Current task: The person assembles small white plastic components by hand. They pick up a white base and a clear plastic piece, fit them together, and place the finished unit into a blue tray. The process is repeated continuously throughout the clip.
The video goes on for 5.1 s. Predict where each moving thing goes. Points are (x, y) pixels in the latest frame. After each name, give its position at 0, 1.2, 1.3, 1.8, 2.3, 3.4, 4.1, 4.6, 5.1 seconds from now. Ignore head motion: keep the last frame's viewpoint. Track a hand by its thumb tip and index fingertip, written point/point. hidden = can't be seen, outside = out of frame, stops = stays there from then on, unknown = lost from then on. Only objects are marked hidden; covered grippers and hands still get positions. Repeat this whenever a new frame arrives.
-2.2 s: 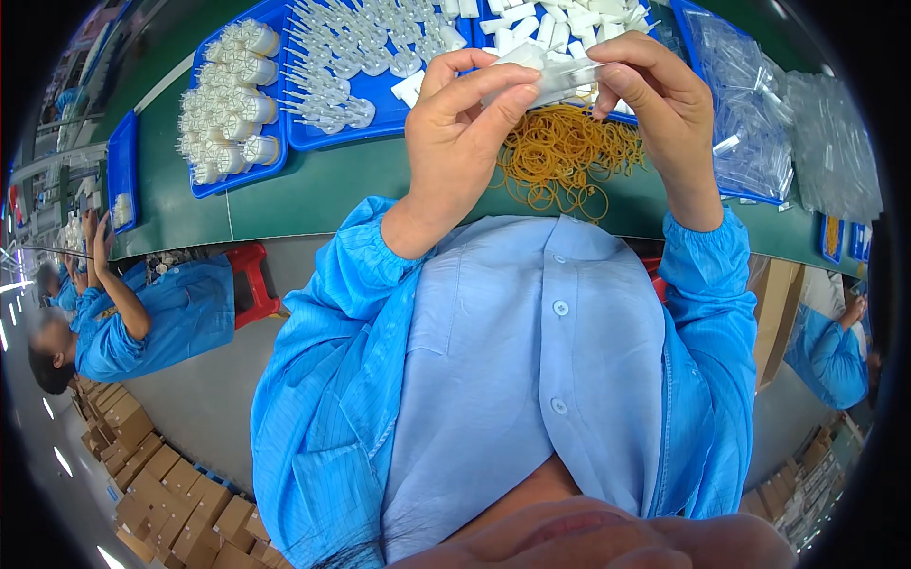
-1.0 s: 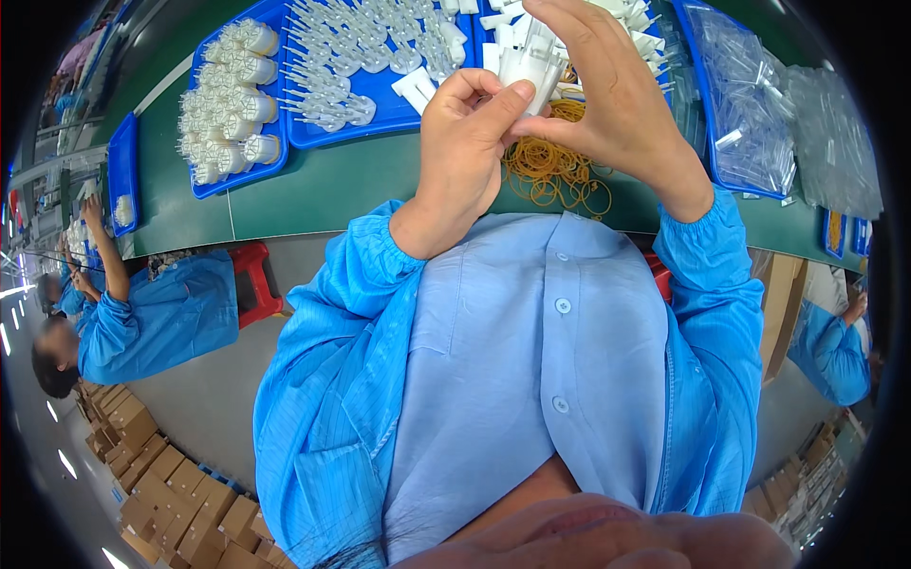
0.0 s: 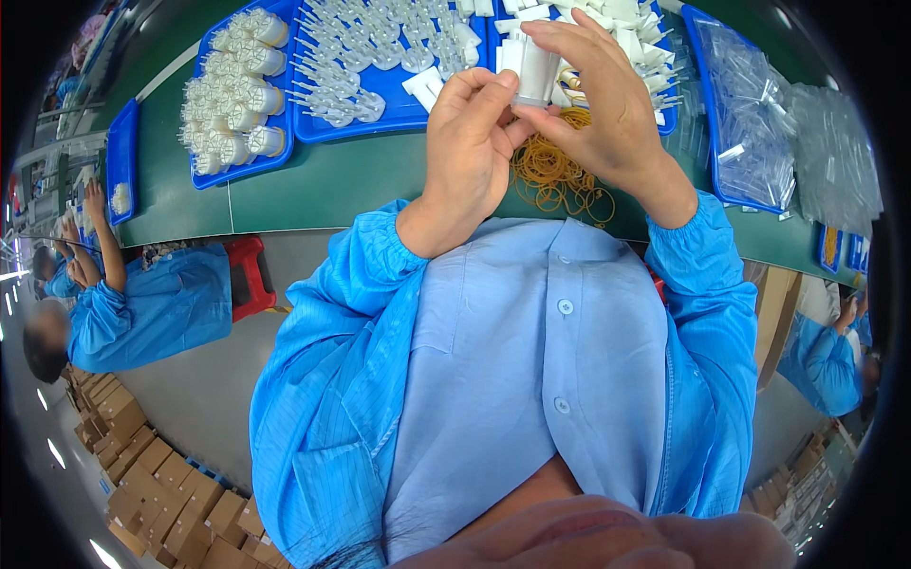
white cylindrical plastic assembly: (532, 71) (561, 68) (573, 77) (544, 81) (532, 78) (533, 83) stops
clear plastic sleeve: hidden (743, 84) (725, 82) (624, 67) (613, 65) (583, 79) (587, 71) (573, 44) (549, 54)
left hand: (502, 78)/(514, 74) (543, 79)/(535, 58) (555, 90)/(546, 62) (531, 105)/(522, 72) (520, 101)/(512, 68) (534, 92)/(532, 78) (543, 103)/(524, 80) (538, 94)/(514, 84) (535, 91)/(521, 93)
right hand: (534, 95)/(540, 31) (761, 99)/(755, 84) (748, 97)/(737, 77) (666, 77)/(639, 50) (653, 66)/(630, 44) (612, 89)/(595, 61) (616, 73)/(590, 48) (591, 68)/(588, 14) (541, 113)/(555, 12)

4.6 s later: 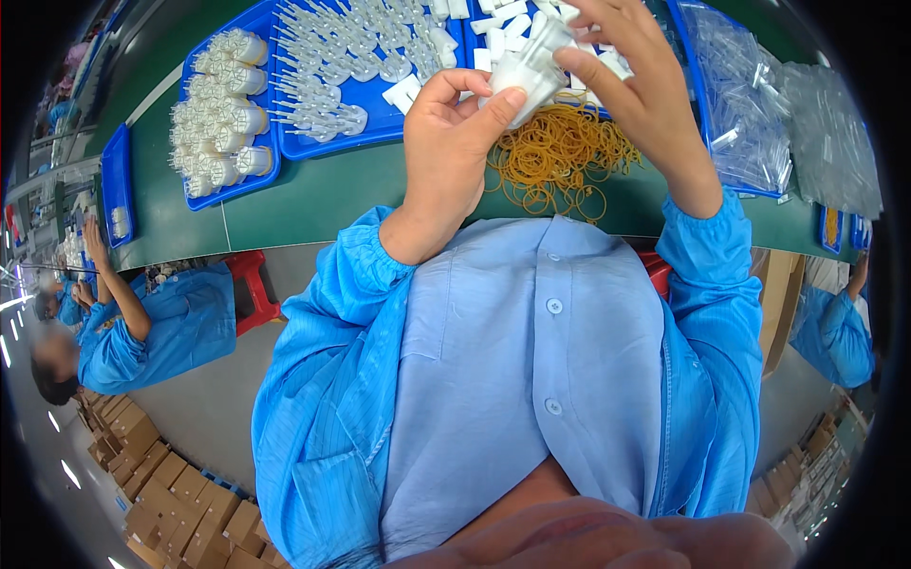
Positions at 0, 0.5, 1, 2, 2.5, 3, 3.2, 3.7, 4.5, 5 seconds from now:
white cylindrical plastic assembly: (522, 83) (517, 86) (515, 73) (542, 73) (544, 83) (536, 86) (531, 85) (546, 86) (527, 84) (523, 81)
clear plastic sleeve: (548, 43) (523, 56) hidden hidden hidden hidden hidden hidden hidden hidden
clear plastic sleeve: hidden hidden hidden hidden hidden (673, 82) (692, 73) (692, 79) (610, 69) (607, 74)
left hand: (517, 96)/(491, 88) (514, 94)/(500, 96) (472, 92)/(489, 76) (540, 105)/(520, 75) (541, 111)/(522, 82) (533, 114)/(513, 86) (531, 111)/(512, 82) (540, 111)/(521, 77) (523, 114)/(504, 75) (519, 110)/(499, 73)
right hand: (569, 66)/(561, 10) (520, 117)/(524, 11) (523, 105)/(528, 33) (720, 78)/(720, 70) (676, 105)/(683, 88) (680, 92)/(686, 79) (706, 89)/(708, 75) (716, 90)/(698, 65) (645, 80)/(631, 50) (646, 67)/(621, 49)

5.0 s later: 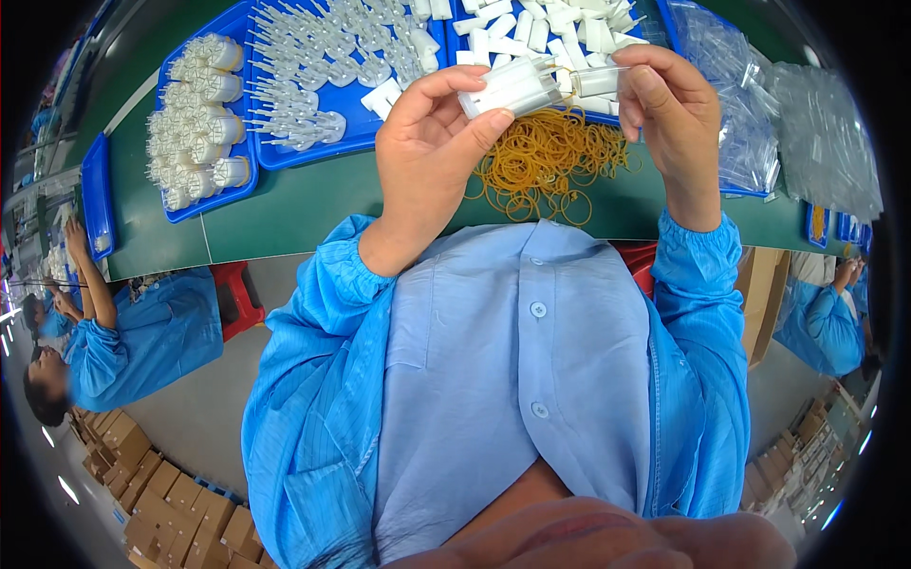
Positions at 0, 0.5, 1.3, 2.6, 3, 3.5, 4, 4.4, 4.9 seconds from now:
white cylindrical plastic assembly: (508, 90) (510, 91) (519, 96) (507, 95) (517, 95) (506, 101) (513, 95) (507, 89) (486, 80)
clear plastic sleeve: (596, 81) (595, 76) (588, 84) (569, 88) (546, 68) (512, 71) (517, 72) hidden hidden
left hand: (504, 120)/(483, 81) (510, 128)/(487, 86) (513, 127)/(497, 84) (519, 114)/(495, 86) (518, 110)/(484, 76) (508, 105)/(483, 85) (485, 101)/(486, 87) (471, 94)/(486, 86) (485, 101)/(463, 76)
right hand: (638, 75)/(612, 54) (630, 76)/(599, 52) (614, 89)/(588, 67) (594, 90)/(565, 69) (568, 69)/(543, 36) (509, 139)/(519, 25) (506, 119)/(511, 34) (517, 122)/(519, 61) (632, 59)/(632, 31)

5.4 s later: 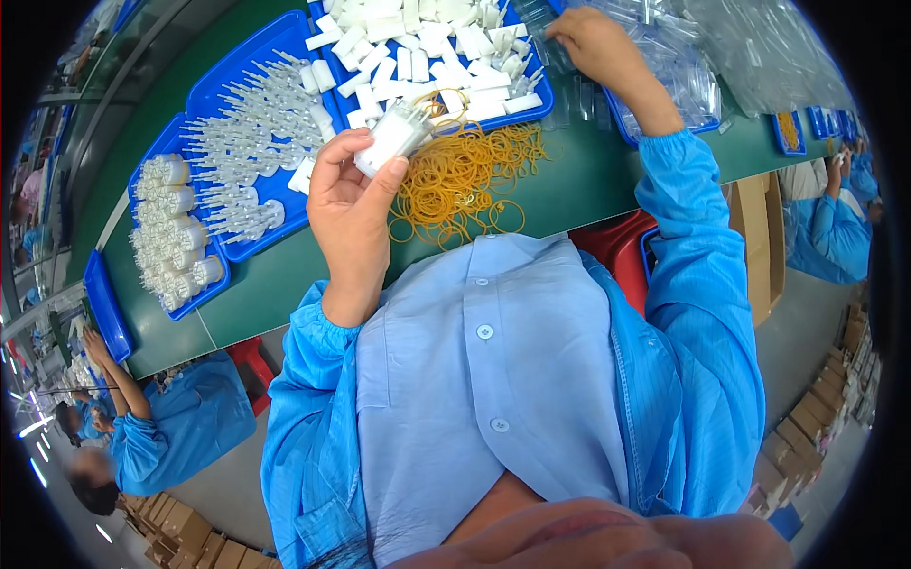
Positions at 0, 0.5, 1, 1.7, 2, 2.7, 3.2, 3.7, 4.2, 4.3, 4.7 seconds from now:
white cylindrical plastic assembly: (391, 139) (399, 141) (396, 146) (364, 153) (366, 149) (370, 149) stops
clear plastic sleeve: hidden (531, 40) (545, 47) (438, 91) (442, 89) (446, 99) (437, 115) (434, 115) (431, 115) stops
left hand: (402, 166)/(369, 140) (406, 164)/(378, 139) (401, 169)/(375, 144) (373, 175)/(343, 151) (366, 178)/(347, 151) (373, 179)/(350, 155) (374, 176)/(360, 149) (373, 174)/(356, 145) (386, 169)/(367, 136) (391, 168)/(369, 134) (395, 168)/(372, 139)
right hand: (561, 37)/(557, 25) (539, 40)/(547, 26) (563, 53)/(557, 6) (460, 82)/(441, 59) (477, 80)/(456, 62) (477, 86)/(456, 68) (465, 90)/(437, 81) (463, 104)/(440, 82) (458, 114)/(436, 91) stops

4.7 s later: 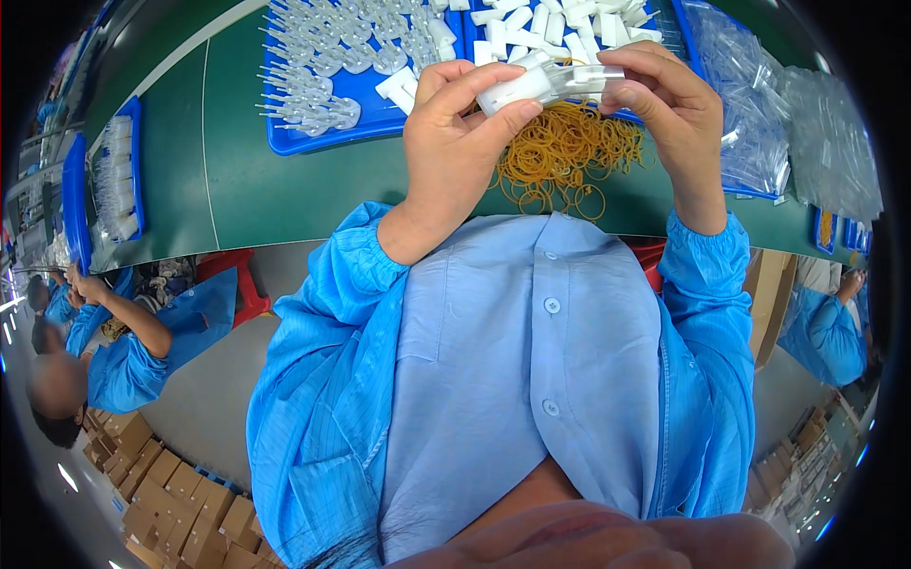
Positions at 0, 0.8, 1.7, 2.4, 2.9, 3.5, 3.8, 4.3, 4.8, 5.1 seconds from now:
white cylindrical plastic assembly: (518, 85) (517, 89) (514, 86) (527, 86) (539, 89) (531, 94) (528, 94) (532, 96) (525, 91) (518, 114)
clear plastic sleeve: (588, 80) (579, 84) (572, 86) (579, 79) (579, 75) (547, 69) (540, 76) hidden hidden hidden
left hand: (534, 112)/(519, 74) (538, 113)/(523, 77) (528, 104)/(520, 82) (534, 109)/(507, 89) (537, 113)/(508, 102) (507, 88)/(507, 85) (502, 86)/(518, 68) (510, 87)/(532, 69) (542, 114)/(559, 94) (551, 131)/(538, 103)
right hand: (617, 89)/(602, 59) (620, 86)/(601, 58) (612, 86)/(593, 62) (616, 73)/(609, 49) (613, 65)/(605, 46) (537, 131)/(557, 19) (542, 129)/(545, 24) (548, 129)/(543, 47) (546, 124)/(536, 90) (572, 154)/(575, 124)

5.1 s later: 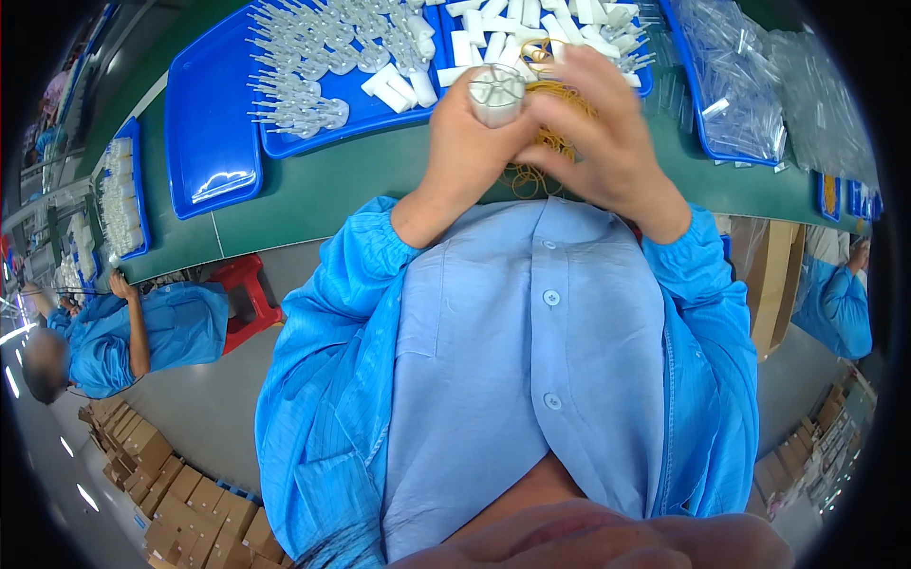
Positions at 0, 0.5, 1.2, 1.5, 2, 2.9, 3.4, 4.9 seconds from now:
white cylindrical plastic assembly: (497, 95) (484, 137) (503, 123) (483, 124) (481, 86) (519, 108) (260, 125) hidden
yellow rubber band: hidden (636, 134) (528, 109) (546, 88) (491, 127) hidden hidden hidden
left hand: (531, 107)/(515, 82) (516, 132)/(508, 116) (539, 128)/(526, 93) (531, 158)/(523, 131) (513, 111)/(483, 77) (543, 128)/(516, 80) (300, 121)/(260, 87) (336, 125)/(321, 123)
right hand: (554, 127)/(549, 93) (647, 145)/(648, 136) (543, 105)/(535, 105) (577, 68)/(559, 68) (530, 183)/(509, 155) (498, 145)/outside (495, 128)/(475, 42) (534, 15)/outside

